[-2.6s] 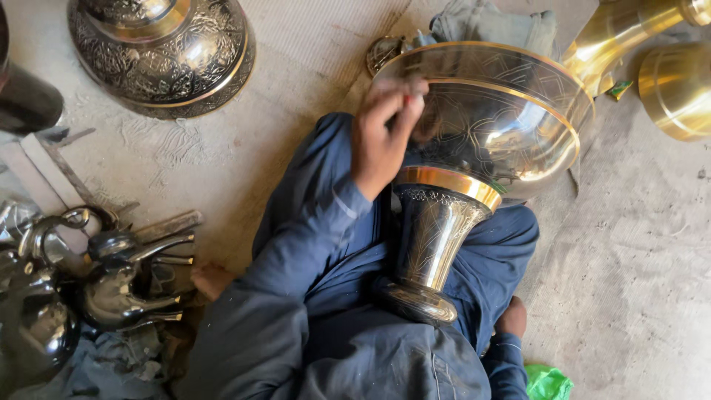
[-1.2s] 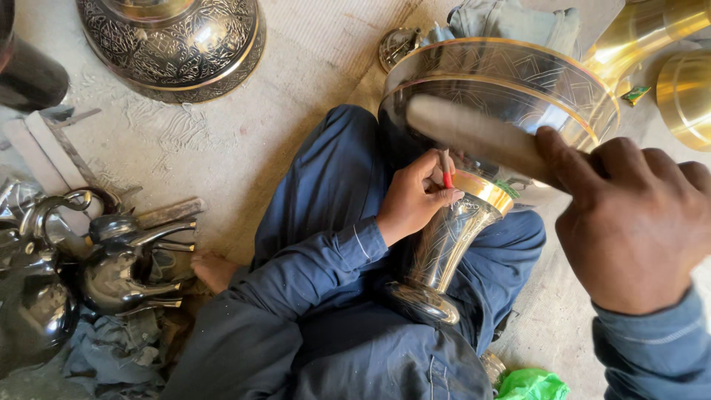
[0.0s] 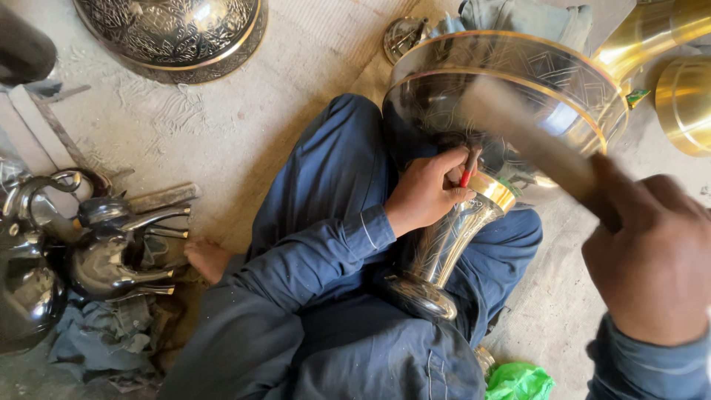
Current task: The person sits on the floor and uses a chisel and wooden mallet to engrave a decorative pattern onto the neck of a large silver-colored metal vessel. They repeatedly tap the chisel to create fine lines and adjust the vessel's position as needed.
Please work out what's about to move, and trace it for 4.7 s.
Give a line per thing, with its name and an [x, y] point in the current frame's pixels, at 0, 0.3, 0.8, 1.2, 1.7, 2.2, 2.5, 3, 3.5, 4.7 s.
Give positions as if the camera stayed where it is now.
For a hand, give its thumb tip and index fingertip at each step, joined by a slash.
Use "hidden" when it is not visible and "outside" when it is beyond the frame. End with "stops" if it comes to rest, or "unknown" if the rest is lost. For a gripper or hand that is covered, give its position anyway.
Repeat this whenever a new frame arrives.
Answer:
small chisel with red grip: [468, 171] [471, 177] [470, 184] [470, 191] [438, 166] [441, 169] [446, 169] [462, 170] [494, 188] [483, 180]
flat wooden mallet stick: [561, 164] [575, 186] [577, 176] [568, 183] [579, 186] [555, 162] [542, 166] [567, 185] [602, 242] [615, 208]
left hand: [473, 196]/[472, 171] [474, 201]/[475, 175] [474, 206]/[472, 184] [473, 212]/[474, 187] [452, 181]/[441, 159] [455, 184]/[442, 164] [460, 187]/[448, 169] [467, 190]/[467, 163] [483, 206]/[511, 171] [473, 201]/[490, 169]
right hand: [621, 220]/[600, 170] [626, 221]/[608, 162] [610, 224]/[589, 181] [612, 223]/[595, 180] [583, 230]/[611, 172] [593, 200]/[577, 155] [586, 183]/[554, 147] [616, 213]/[585, 163] [621, 287]/[628, 246] [617, 256]/[620, 214]

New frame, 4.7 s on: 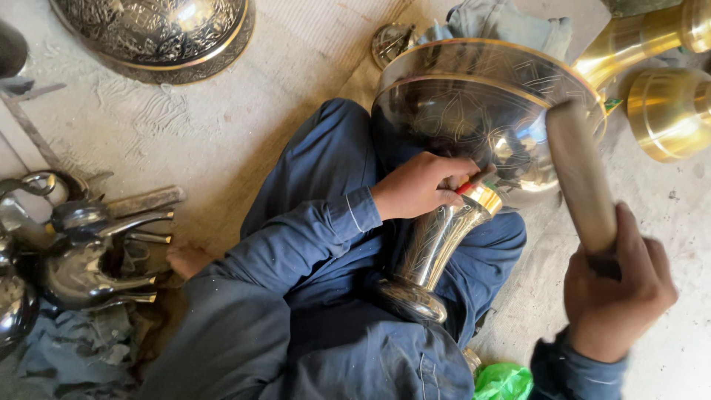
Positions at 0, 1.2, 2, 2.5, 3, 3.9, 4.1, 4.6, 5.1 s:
small chisel with red grip: [470, 184] [433, 172] [457, 182] [472, 187] [450, 177] [446, 181] [448, 180] [470, 184] [481, 198]
flat wooden mallet stick: [594, 211] [521, 155] [568, 187] [571, 218] [545, 171] [546, 164] [553, 175] [582, 197] [571, 236]
left hand: [460, 205]/[476, 173] [446, 190]/[431, 178] [460, 202]/[467, 166] [463, 205]/[481, 165] [453, 200]/[454, 169] [454, 201]/[453, 173] [455, 201]/[454, 169] [463, 206]/[477, 165] [473, 216]/[496, 183]
right hand: [596, 257]/[599, 217] [568, 175]/[540, 152] [604, 230]/[598, 188] [600, 236]/[591, 198] [588, 195]/[559, 158] [582, 192]/[559, 158] [588, 204]/[572, 160] [607, 244]/[595, 205] [586, 262]/[600, 224]

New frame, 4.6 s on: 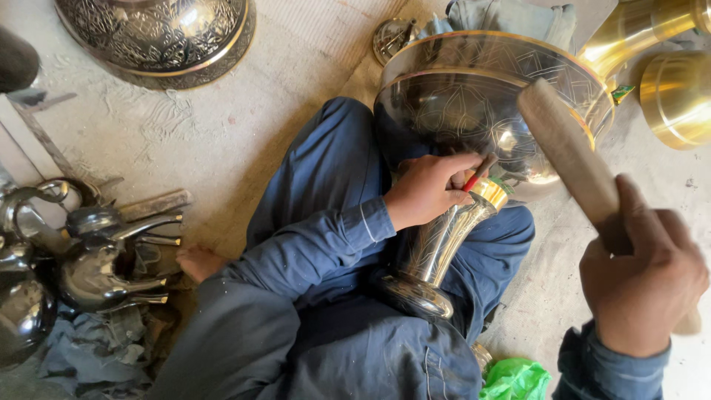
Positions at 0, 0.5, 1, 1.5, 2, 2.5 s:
small chisel with red grip: [475, 179] [487, 192] [455, 171] [450, 172] [454, 174] [471, 175]
flat wooden mallet stick: [591, 189] [581, 228] [569, 210] [542, 167] [551, 186] [579, 196]
left hand: [469, 201]/[482, 159] [479, 211]/[502, 176] [461, 193]/[464, 161] [459, 192]/[457, 165] [462, 193]/[463, 160] [471, 193]/[477, 159]
right hand: [617, 236]/[605, 197] [596, 255]/[610, 215] [592, 238]/[597, 195] [593, 197]/[568, 156] [603, 215]/[579, 174] [614, 233]/[605, 192]

